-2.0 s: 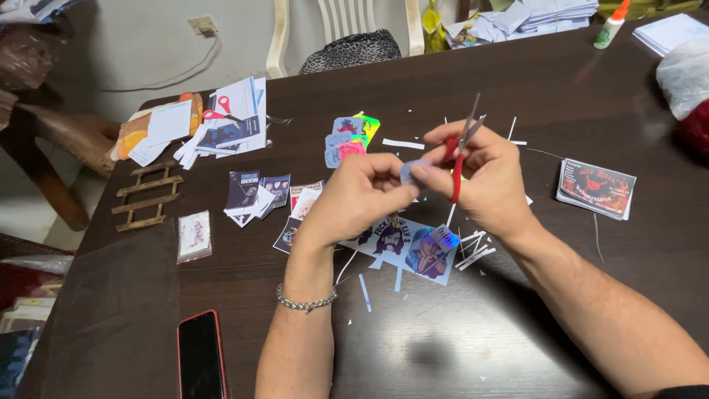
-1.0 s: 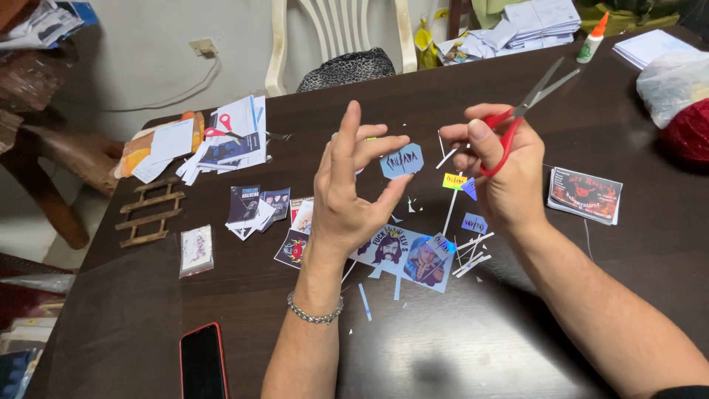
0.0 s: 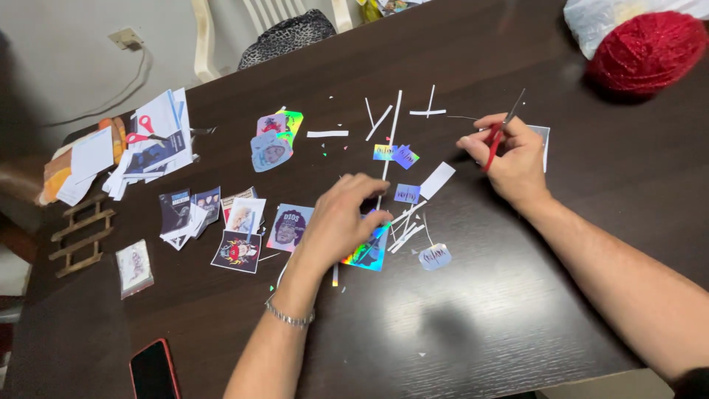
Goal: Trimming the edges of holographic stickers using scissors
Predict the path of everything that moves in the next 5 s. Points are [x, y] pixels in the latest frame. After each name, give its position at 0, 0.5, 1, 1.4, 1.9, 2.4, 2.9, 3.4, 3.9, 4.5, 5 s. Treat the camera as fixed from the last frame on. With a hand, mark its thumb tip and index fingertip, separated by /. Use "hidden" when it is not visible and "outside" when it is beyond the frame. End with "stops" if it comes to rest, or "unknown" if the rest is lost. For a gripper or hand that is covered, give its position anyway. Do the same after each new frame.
red-handled scissors: [501, 130] [499, 126] [483, 141] [417, 221] [421, 221] [431, 210] [427, 221] [424, 231] [415, 236] [403, 266] [400, 267]
small rectangular holographic lettered sticker: [407, 193] [378, 194] [346, 196] [385, 246] [391, 248] [379, 244] [389, 241] [388, 251] [366, 240] [375, 237] [373, 237]
left hand: [386, 221]/[388, 188] [403, 211]/[407, 193] [353, 207]/[360, 210] [385, 264]/[364, 216] [390, 263]/[380, 236] [375, 261]/[366, 233] [389, 276]/[366, 224] [371, 252]/[375, 248] [370, 249]/[367, 258] [378, 245]/[381, 252] [378, 246]/[381, 255]
right hand: [462, 140]/[474, 124] [460, 136]/[472, 121] [444, 158]/[455, 138] [390, 248]/[392, 220] [394, 246]/[396, 221] [398, 240]/[401, 214] [400, 248]/[401, 221] [397, 254]/[398, 228] [391, 265]/[390, 250] [389, 299]/[387, 282] [383, 301]/[385, 290]

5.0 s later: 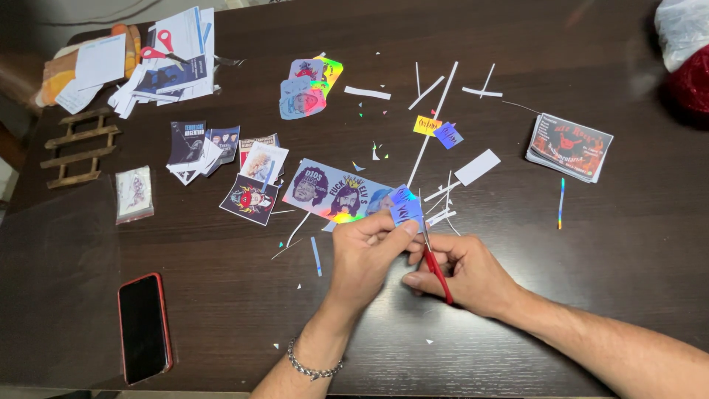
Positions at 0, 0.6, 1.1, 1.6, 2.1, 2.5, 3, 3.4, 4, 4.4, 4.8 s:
red-handled scissors: [430, 252] [430, 252] [429, 252] [427, 252] [428, 254] [429, 254] [430, 255] [432, 256] [431, 259] [429, 260] [442, 234]
small rectangular holographic lettered sticker: [407, 214] [407, 215] [407, 216] [405, 219] [406, 226] [407, 228] [408, 232] [402, 238] [401, 245] [398, 245] [388, 235]
left hand: [416, 225]/[416, 234] [414, 226]/[415, 235] [411, 227]/[412, 234] [409, 227]/[409, 231] [408, 225]/[410, 229] [409, 230]/[409, 233] [406, 235]/[406, 239] [412, 233]/[411, 238] [410, 243]/[406, 247] [410, 245]/[408, 248] [404, 238]/[401, 233]
right hand: [405, 282]/[408, 272] [405, 281]/[413, 279] [404, 282]/[414, 283] [402, 279]/[413, 285] [402, 281]/[411, 283] [402, 278]/[411, 285] [403, 276]/[414, 285] [413, 290]/[418, 284] [413, 290]/[417, 284] [412, 287]/[421, 286] [421, 268]/[420, 255]

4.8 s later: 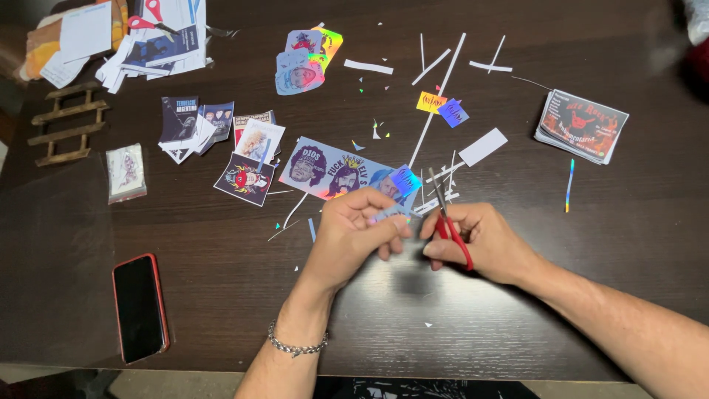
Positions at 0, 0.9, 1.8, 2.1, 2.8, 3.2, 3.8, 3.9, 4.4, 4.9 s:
red-handled scissors: [445, 217] [430, 241] [467, 212] [464, 210] [449, 212] [446, 218] [469, 204] [468, 204] [463, 210] [476, 197]
small rectangular holographic lettered sticker: [389, 217] [392, 217] [416, 227] [422, 224] [392, 208] [399, 209] [425, 214] [425, 213] [423, 218] [417, 213]
left hand: [406, 221]/[403, 215] [412, 226]/[414, 218] [426, 247]/[421, 242] [423, 220]/[426, 220] [391, 196]/[392, 207] [404, 205]/[402, 205] [434, 234]/[427, 220] [429, 232]/[423, 221] [424, 226]/[420, 219] [419, 241]/[416, 199]
right hand: [422, 252]/[422, 239] [409, 271]/[414, 265] [421, 235]/[433, 203] [423, 235]/[431, 203] [416, 243]/[418, 220] [416, 248]/[418, 224] [429, 226]/[437, 197] [429, 226]/[437, 196] [427, 232]/[433, 201] [436, 216]/[445, 190]

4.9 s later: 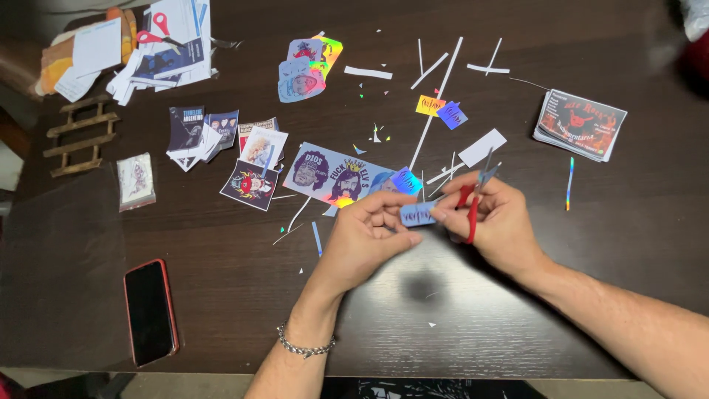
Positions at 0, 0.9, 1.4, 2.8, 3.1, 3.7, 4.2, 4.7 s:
red-handled scissors: [475, 197] [495, 170] [465, 198] [429, 237] [429, 237] [430, 238] [438, 228] [431, 242]
small rectangular holographic lettered sticker: [418, 214] [416, 209] [416, 210] [403, 207] [403, 208] [406, 210] [396, 209] [396, 221]
left hand: [419, 242]/[415, 201] [419, 222]/[412, 194] [422, 225]/[414, 194] [421, 210]/[422, 212] [426, 212]/[427, 220] [430, 214]/[430, 219] [413, 209]/[412, 215] [416, 224]/[412, 227]
right hand: [436, 217]/[444, 191] [451, 183]/[455, 172] [429, 224]/[435, 195] [405, 264]/[415, 262] [404, 261]/[416, 266] [405, 263]/[417, 268] [413, 257]/[421, 257] [412, 277]/[419, 271]

